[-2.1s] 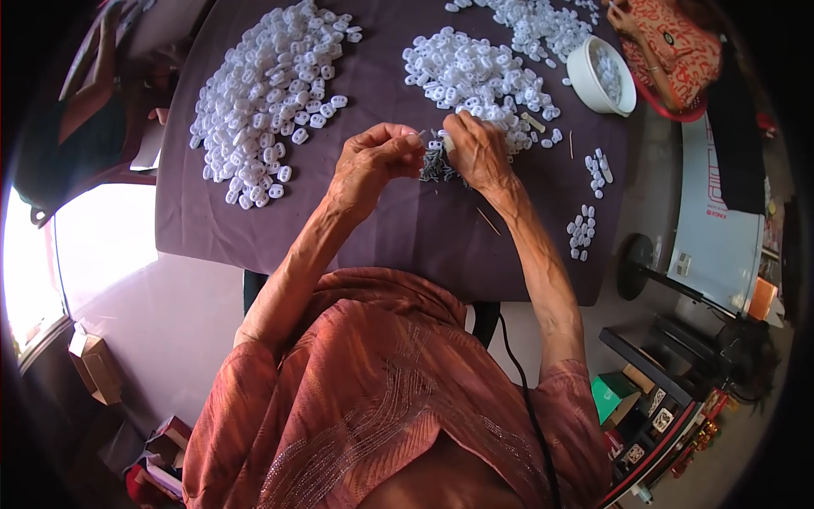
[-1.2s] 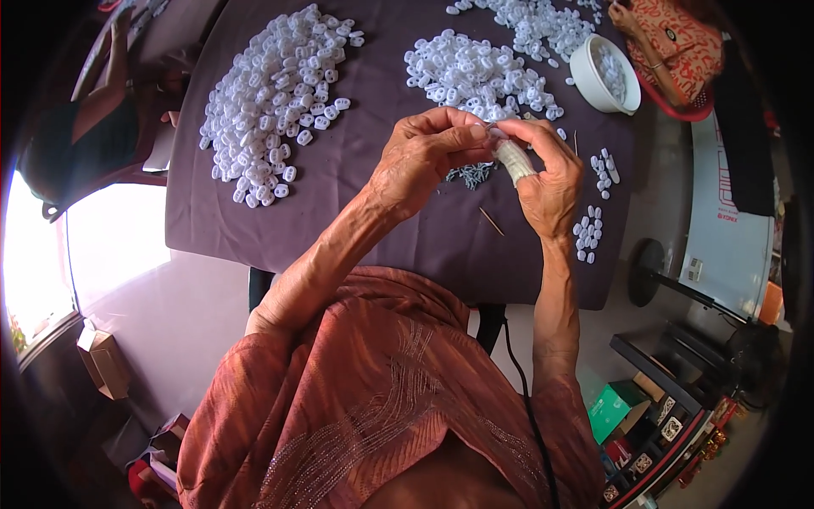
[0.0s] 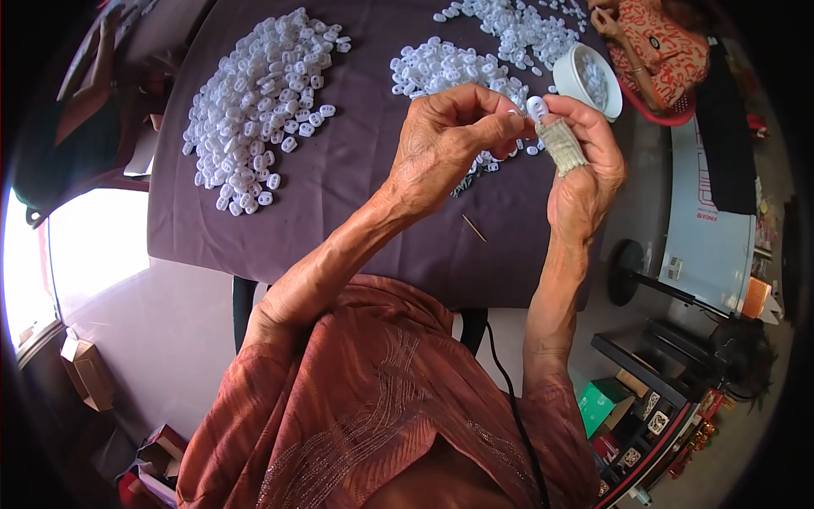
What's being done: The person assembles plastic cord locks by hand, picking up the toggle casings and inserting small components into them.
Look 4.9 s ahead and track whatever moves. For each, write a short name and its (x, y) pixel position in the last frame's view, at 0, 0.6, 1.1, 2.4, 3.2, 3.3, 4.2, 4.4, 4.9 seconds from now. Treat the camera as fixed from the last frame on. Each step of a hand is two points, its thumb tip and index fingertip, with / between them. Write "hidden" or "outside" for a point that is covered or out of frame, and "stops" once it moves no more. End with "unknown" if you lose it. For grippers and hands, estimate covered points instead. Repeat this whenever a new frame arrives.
white plastic cord lock casing: (537, 108) (527, 110) (517, 114) (507, 136) (504, 147) (504, 148) (493, 144) (430, 119) (268, 119)
left hand: (517, 118)/(517, 125) (521, 119)/(517, 121) (509, 111)/(508, 121) (499, 120)/(500, 131) (493, 131)/(497, 139) (493, 132)/(497, 140) (484, 132)/(487, 142) (418, 111)/(428, 119) (278, 122)/(274, 110)
right hand: (548, 124)/(549, 97) (542, 127)/(540, 102) (530, 137)/(527, 105) (502, 150)/(513, 128) (491, 152)/(514, 144) (491, 154)/(516, 147) (481, 162)/(499, 136) (489, 164)/(502, 141) (473, 159)/(461, 145)

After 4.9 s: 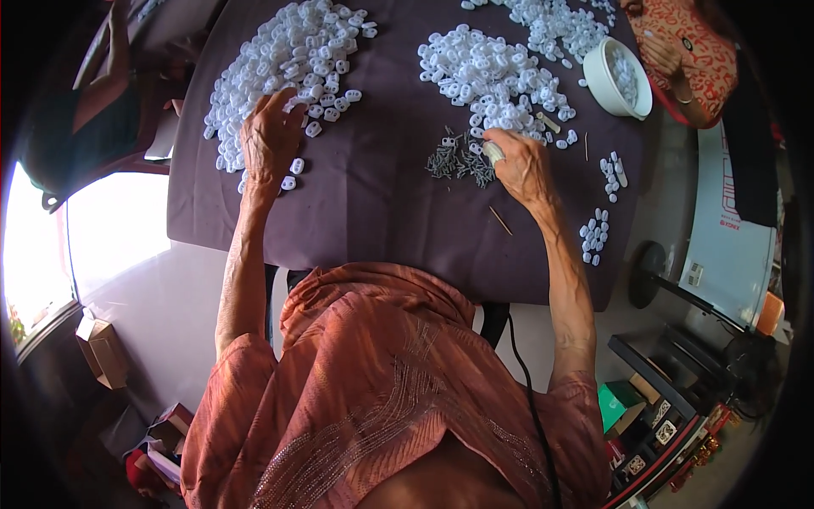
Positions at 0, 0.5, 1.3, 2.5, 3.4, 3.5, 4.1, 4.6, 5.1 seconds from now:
small metal spring clip: hidden hidden hidden (491, 169) (553, 128) (553, 130) (545, 138) (539, 140) hidden
left hand: (302, 106)/(298, 94) (441, 126)/(446, 122) (461, 146)/(457, 141) (455, 105)/(448, 95) (535, 133)/(537, 136) (535, 135)/(536, 139) (532, 142)/(530, 146) (529, 143)/(527, 145) (496, 104)/(498, 110)
right hand: (501, 149)/(490, 134) (500, 178)/(492, 166) (490, 153)/(481, 144) (503, 178)/(498, 162) (572, 146)/(560, 125) (575, 150)/(561, 127) (571, 156)/(554, 134) (567, 155)/(549, 135) (530, 122)/(524, 109)

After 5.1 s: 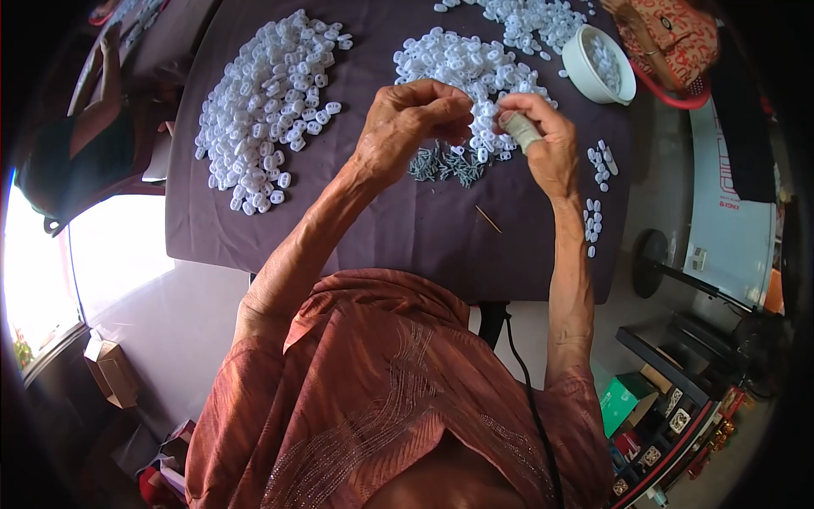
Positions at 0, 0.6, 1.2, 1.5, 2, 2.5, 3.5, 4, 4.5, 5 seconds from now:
white plastic cord lock casing: hidden hidden hidden (501, 91) (505, 92) (509, 99) (535, 92) stops
left hand: (466, 102)/(470, 108) (422, 102)/(428, 108) (426, 94)/(434, 99) (452, 96)/(455, 102) (489, 91)/(496, 97) (485, 92)/(494, 101) (513, 101)/(518, 109) stops
right hand: (506, 116)/(498, 104) (486, 123)/(485, 109) (486, 104)/(481, 98) (515, 93)/(501, 86) (522, 99)/(507, 87) (516, 105)/(510, 90) (550, 103)/(543, 78) (544, 106)/(540, 82) stops

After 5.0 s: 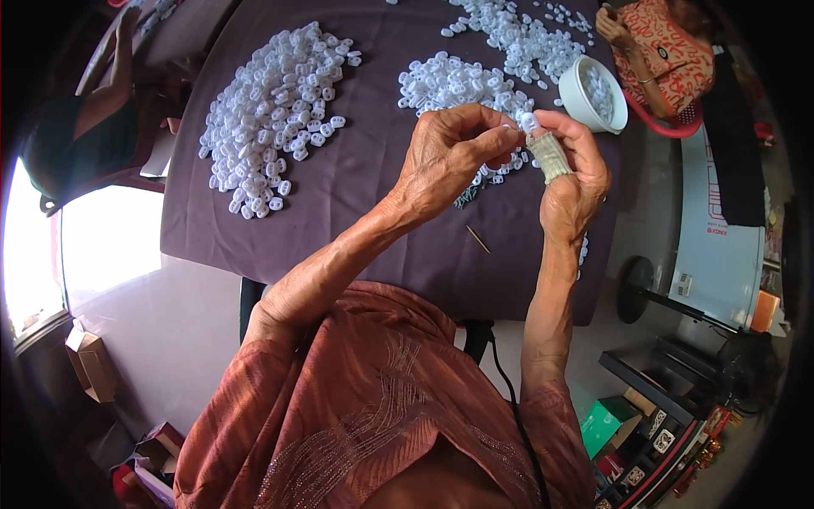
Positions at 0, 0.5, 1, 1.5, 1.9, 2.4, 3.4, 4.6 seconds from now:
white plastic cord lock casing: (528, 122) (526, 123) (520, 127) (511, 134) (505, 138) (502, 144) (509, 154) (500, 160)
left hand: (513, 132)/(512, 139) (511, 133)/(512, 139) (511, 132)/(510, 138) (503, 131)/(506, 135) (495, 126)/(501, 137) (490, 127)/(493, 140) (496, 140)/(499, 149) (492, 147)/(492, 156)
right hand: (541, 139)/(539, 114) (539, 139)/(536, 115) (533, 142)/(531, 120) (516, 145)/(516, 123) (500, 152)/(504, 117) (501, 157)/(502, 125) (503, 159)/(511, 145) (489, 165)/(505, 156)

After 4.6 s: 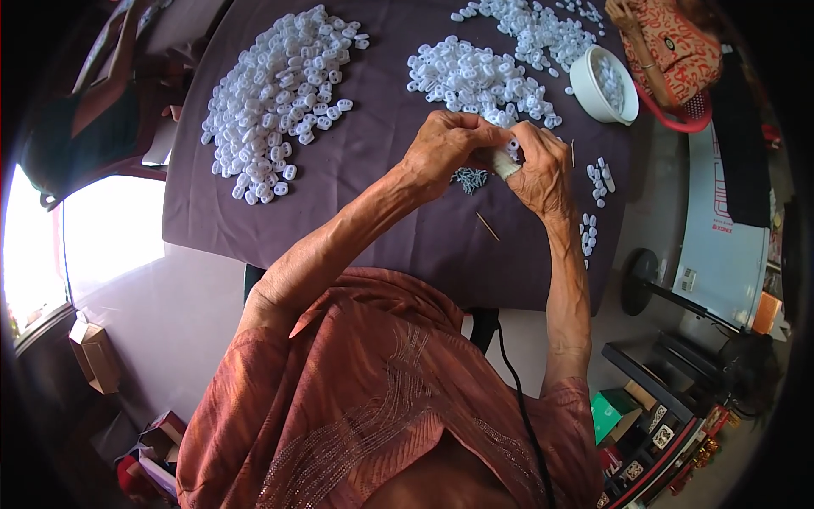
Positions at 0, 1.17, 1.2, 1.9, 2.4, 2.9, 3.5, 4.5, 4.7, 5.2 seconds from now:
white plastic cord lock casing: (513, 146) hidden hidden (500, 141) (351, 104) hidden hidden hidden hidden hidden
left hand: (505, 133)/(504, 142) (504, 140)/(502, 149) (503, 140)/(502, 149) (487, 126)/(493, 138) (346, 108)/(349, 103) (396, 143)/(399, 136) (455, 161)/(451, 155) (467, 156)/(468, 166) (470, 161)/(470, 166) (458, 162)/(454, 162)
right hand: (500, 151)/(517, 143) (511, 159)/(516, 150) (511, 158)/(516, 150) (498, 153)/(503, 128) (474, 181)/(480, 164) (462, 174)/(458, 168) (471, 177)/(466, 160) (484, 172)/(477, 163) (489, 171)/(479, 159) (487, 169)/(485, 151)

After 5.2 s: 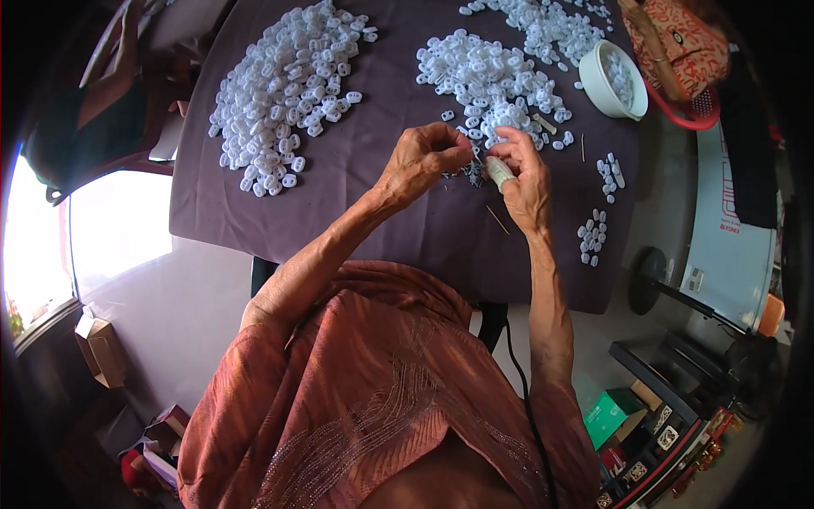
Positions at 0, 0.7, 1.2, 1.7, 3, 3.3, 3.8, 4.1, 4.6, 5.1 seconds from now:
small white cord lock plunger: hidden hidden hidden hidden (519, 133) (524, 143) (524, 146) (524, 147) (514, 137) (511, 154)
small metal spring clip: (474, 149) hidden hidden hidden hidden (535, 147) (531, 150) (528, 146) (523, 138) (517, 149)
left hand: (468, 155)/(464, 155) (447, 151)/(443, 153) (485, 175)/(482, 176) (467, 140)/(459, 137) (520, 139)/(520, 128) (521, 143)/(521, 132) (524, 151)/(523, 138) (524, 150)/(524, 139) (511, 138)/(511, 129) (504, 141)/(507, 134)
right hand: (497, 163)/(494, 145) (555, 467)/(532, 374) (500, 181)/(494, 169) (500, 174)/(492, 166) (549, 156)/(543, 142) (546, 149)/(545, 140) (547, 161)/(540, 146) (548, 167)/(539, 147) (538, 151)/(534, 133) (530, 157)/(513, 140)

